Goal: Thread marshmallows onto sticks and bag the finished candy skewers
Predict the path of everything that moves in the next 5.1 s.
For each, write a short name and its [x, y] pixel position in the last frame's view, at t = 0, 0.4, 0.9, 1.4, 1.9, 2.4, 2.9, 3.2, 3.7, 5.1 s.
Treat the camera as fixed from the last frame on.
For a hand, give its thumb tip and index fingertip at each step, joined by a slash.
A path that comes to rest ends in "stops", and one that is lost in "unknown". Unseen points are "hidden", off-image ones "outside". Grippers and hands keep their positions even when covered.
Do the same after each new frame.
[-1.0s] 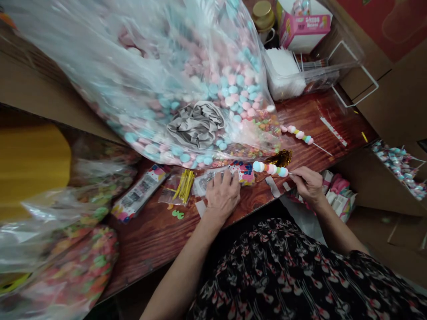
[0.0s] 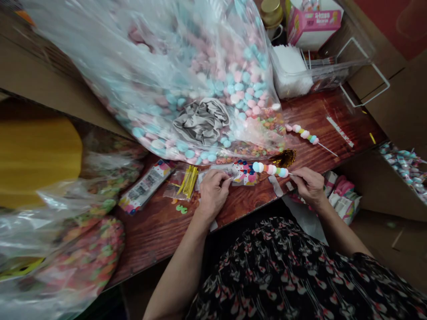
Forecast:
marshmallow skewer: [272, 170] [270, 170] [264, 172] [260, 175] [256, 180] [257, 187] [257, 195] [253, 185] [250, 184] [239, 194]
clear printed candy bag: [236, 176] [238, 178] [238, 180] [238, 183] [240, 187] [250, 189] [252, 193] [248, 186] [249, 181] [238, 194]
left hand: [230, 177]/[230, 181] [233, 175]/[235, 176] [232, 178]/[231, 180] [231, 183]/[234, 185] [232, 188]/[235, 188] [257, 201]/[253, 187] [260, 207]/[254, 197] [250, 192]/[252, 188] [259, 196]/[254, 174] [234, 185]/[235, 190]
right hand: [293, 176]/[289, 176] [292, 177]/[287, 177] [289, 175]/[283, 175] [289, 174]/[282, 175] [284, 177]/[275, 179] unknown

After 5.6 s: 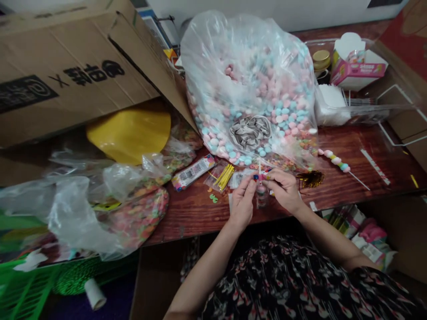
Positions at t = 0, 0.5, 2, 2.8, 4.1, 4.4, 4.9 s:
marshmallow skewer: [262, 192] [261, 210] [264, 206] [269, 202] [256, 232] [259, 208] [259, 190]
clear printed candy bag: [262, 193] [262, 212] [262, 208] [268, 204] [254, 232] [258, 208] [259, 189]
left hand: [256, 182]/[263, 185] [264, 195]/[265, 200] [270, 203]/[268, 205] [272, 202]/[272, 208] [274, 240]/[271, 243] [261, 219]/[255, 212] [265, 195]/[268, 191]
right hand: [262, 183]/[262, 189] [261, 185]/[259, 189] [302, 189]/[301, 192] [280, 201]/[267, 197] [275, 233]/[277, 230] [272, 211]/[272, 214] [266, 203]/[268, 209]

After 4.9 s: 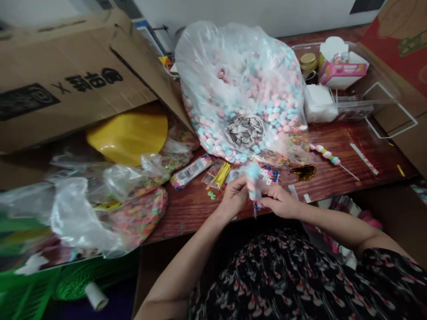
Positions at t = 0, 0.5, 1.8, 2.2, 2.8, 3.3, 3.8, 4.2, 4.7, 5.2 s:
marshmallow skewer: [254, 183] [249, 202] hidden hidden hidden hidden hidden hidden hidden hidden
marshmallow skewer: [328, 155] [328, 155] [328, 155] [324, 152] [309, 169] [286, 173] [290, 170] [255, 152] [248, 155] [269, 163]
clear printed candy bag: [254, 182] [248, 202] hidden hidden hidden hidden hidden hidden hidden hidden
left hand: [259, 186]/[262, 184] [244, 209]/[248, 207] [253, 177]/[255, 178] [255, 176]/[258, 174] [253, 177]/[255, 176] [250, 176]/[252, 178] [248, 175]/[250, 178] [250, 171]/[248, 175] [251, 177]/[249, 181] [248, 181]/[251, 180]
right hand: [260, 194]/[262, 200] [249, 202]/[248, 204] [330, 178]/[324, 179] [339, 166]/[338, 165] [326, 181]/[324, 181] [308, 181]/[305, 184] [314, 178]/[311, 179] [266, 170]/[267, 170] [263, 170]/[266, 168] [289, 171]/[289, 173]

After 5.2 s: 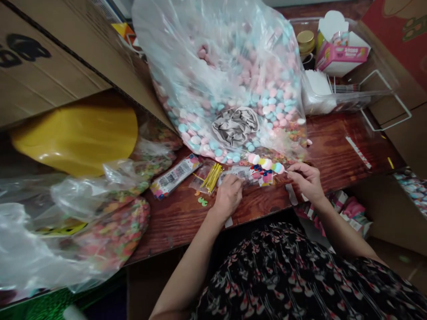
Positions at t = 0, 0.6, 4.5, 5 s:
marshmallow skewer: [267, 164] [278, 179] hidden hidden
right hand: [290, 173]/[289, 175] [300, 179]/[299, 182] outside unknown

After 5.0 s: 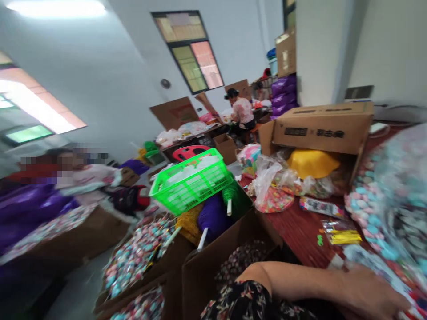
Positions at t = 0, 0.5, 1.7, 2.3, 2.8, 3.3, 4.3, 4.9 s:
clear printed candy bag: hidden outside [402, 319] outside outside outside [425, 319] outside

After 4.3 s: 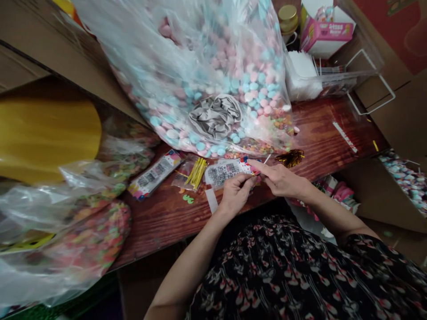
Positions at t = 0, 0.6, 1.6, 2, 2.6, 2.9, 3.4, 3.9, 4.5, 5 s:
marshmallow skewer: [252, 180] [256, 180] [253, 193] [241, 215] [239, 196] [243, 172] [229, 210] hidden hidden hidden
clear printed candy bag: [251, 182] [256, 182] [252, 195] [239, 216] [237, 196] [242, 170] [228, 210] hidden hidden hidden
gold twist tie: [258, 174] [263, 174] [259, 187] [253, 188] hidden hidden hidden hidden hidden hidden
left hand: [256, 178]/[257, 183] [261, 177]/[261, 183] [265, 196]/[261, 204] [258, 216]/[252, 216] [243, 208]/[241, 202] [250, 199]/[252, 196] [228, 220]/[230, 201] [186, 253]/[190, 239] [240, 176]/[237, 167] [236, 181]/[229, 158]
right hand: [265, 178]/[246, 164] [263, 177]/[266, 183] [268, 193]/[267, 198] [264, 212]/[257, 212] [253, 200]/[256, 201] [247, 180]/[247, 187] [227, 207]/[225, 212] [236, 209]/[231, 210] [322, 141]/[314, 139] [300, 150]/[295, 150]

